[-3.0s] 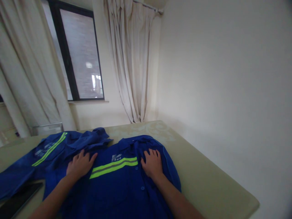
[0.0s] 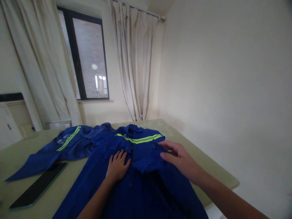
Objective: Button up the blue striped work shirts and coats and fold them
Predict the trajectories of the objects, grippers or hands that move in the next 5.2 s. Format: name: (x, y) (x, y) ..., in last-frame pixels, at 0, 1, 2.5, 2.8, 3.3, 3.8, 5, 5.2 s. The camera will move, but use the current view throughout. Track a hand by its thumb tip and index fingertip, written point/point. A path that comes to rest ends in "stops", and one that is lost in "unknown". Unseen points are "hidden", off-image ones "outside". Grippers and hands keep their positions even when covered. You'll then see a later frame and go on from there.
dark blue work shirt with neon stripes: (135, 167) (136, 152) (132, 150) stops
left hand: (130, 159)/(127, 152) (135, 166)/(135, 158) (137, 187)/(137, 167) (135, 171)/(138, 172) (131, 158)/(132, 164) (130, 159)/(131, 162) (130, 165)/(134, 165) (129, 166)/(136, 165)
right hand: (161, 154)/(156, 145) (143, 145)/(145, 140) (142, 147)/(142, 147) (137, 177)/(136, 162) (141, 156)/(136, 155) (144, 147)/(145, 149) (136, 162)/(137, 161) (136, 161)/(137, 163)

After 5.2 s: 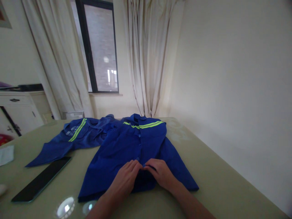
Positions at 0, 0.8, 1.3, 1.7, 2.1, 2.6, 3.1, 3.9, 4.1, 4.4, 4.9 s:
dark blue work shirt with neon stripes: (139, 151) (139, 151) (139, 151) (139, 152) (139, 151) (139, 151) (140, 152) (140, 152) (140, 153) (141, 156) (141, 157)
left hand: (135, 170)/(143, 171) (136, 170)/(144, 165) (139, 170)/(145, 167) (139, 171)/(144, 168) (138, 171)/(144, 167) (136, 170)/(142, 169) (137, 181)/(140, 176) (141, 187)/(140, 175) (146, 201)/(141, 195) (142, 196)/(139, 187) (142, 195)/(140, 187)
right hand: (143, 167)/(143, 169) (143, 166)/(144, 173) (143, 172)/(143, 173) (142, 170)/(142, 173) (143, 169)/(143, 173) (143, 169)/(142, 170) (141, 171)/(142, 173) (143, 166)/(143, 174) (144, 164)/(143, 162) (147, 188)/(141, 177) (147, 169)/(145, 171)

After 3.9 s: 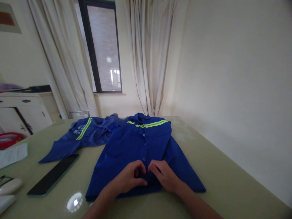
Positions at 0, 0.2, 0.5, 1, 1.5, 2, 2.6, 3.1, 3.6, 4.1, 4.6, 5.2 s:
left hand: (147, 186)/(145, 174) (152, 200)/(147, 193) (148, 195)/(145, 186) (148, 194)/(145, 186) (148, 162)/(149, 170) (151, 161)/(151, 165) (148, 159)/(146, 158) (148, 159)/(146, 163) (146, 163)/(149, 160) (143, 167)/(146, 167) (144, 163)/(147, 166) (146, 162)/(148, 163)
right hand: (149, 165)/(149, 173) (150, 163)/(148, 161) (152, 187)/(146, 176) (153, 168)/(150, 170) (154, 164)/(150, 158) (151, 162)/(152, 160) (157, 165)/(153, 163) (156, 162)/(149, 163) (152, 164)/(151, 164) (150, 164)/(149, 165) stops

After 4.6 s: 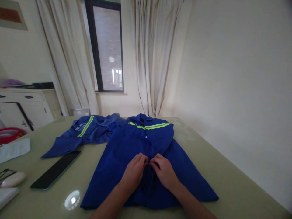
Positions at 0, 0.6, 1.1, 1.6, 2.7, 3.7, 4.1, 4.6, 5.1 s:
dark blue work shirt with neon stripes: (148, 155) (148, 154) (148, 154) (148, 154) (148, 161) (148, 164) stops
left hand: (144, 162)/(148, 164) (146, 161)/(148, 161) (148, 161)/(146, 159) (146, 162)/(149, 165) (145, 156)/(147, 155) (145, 158)/(148, 158) (148, 154)/(149, 158) (144, 155)/(146, 160) (146, 159)/(147, 158)
right hand: (151, 162)/(148, 165) (150, 163)/(148, 164) (150, 162)/(150, 164) (151, 161)/(149, 162) (150, 155)/(149, 156) (147, 153)/(148, 152) (149, 153)/(147, 152) (146, 159)/(145, 151) (152, 157)/(149, 155)

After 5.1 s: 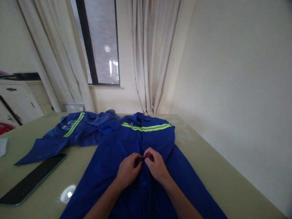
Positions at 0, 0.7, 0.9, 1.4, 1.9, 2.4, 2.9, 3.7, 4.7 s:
left hand: (141, 162)/(143, 161) (139, 158)/(142, 158) (140, 158)/(143, 158) (140, 161)/(142, 162) (140, 160)/(142, 160) (138, 158)/(142, 157) (139, 159)/(142, 158) (142, 158)/(142, 158) (140, 171)/(141, 158)
right hand: (147, 160)/(144, 158) (139, 161)/(144, 159) (143, 161)/(144, 159) (143, 160)/(143, 160) (146, 158)/(142, 157) (145, 158)/(143, 157) (144, 154)/(142, 158) (146, 155)/(145, 158) (142, 154)/(146, 153)

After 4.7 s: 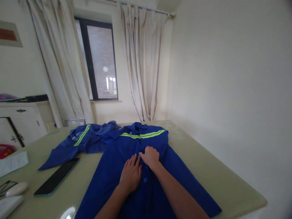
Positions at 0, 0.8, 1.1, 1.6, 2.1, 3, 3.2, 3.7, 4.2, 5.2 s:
left hand: (140, 166)/(140, 157) (140, 156)/(143, 156) (141, 154)/(143, 155) (145, 154)/(146, 155) (142, 152)/(143, 156) (143, 150)/(144, 152) (142, 151)/(145, 150) (142, 154)/(144, 155) (140, 153)/(143, 152) (143, 150)/(143, 152)
right hand: (141, 153)/(145, 152) (144, 152)/(145, 155) (144, 154)/(143, 153) (145, 150)/(145, 152) (148, 152)/(144, 151) (149, 152)/(144, 151) (144, 150)/(145, 151) (147, 152)/(145, 153) stops

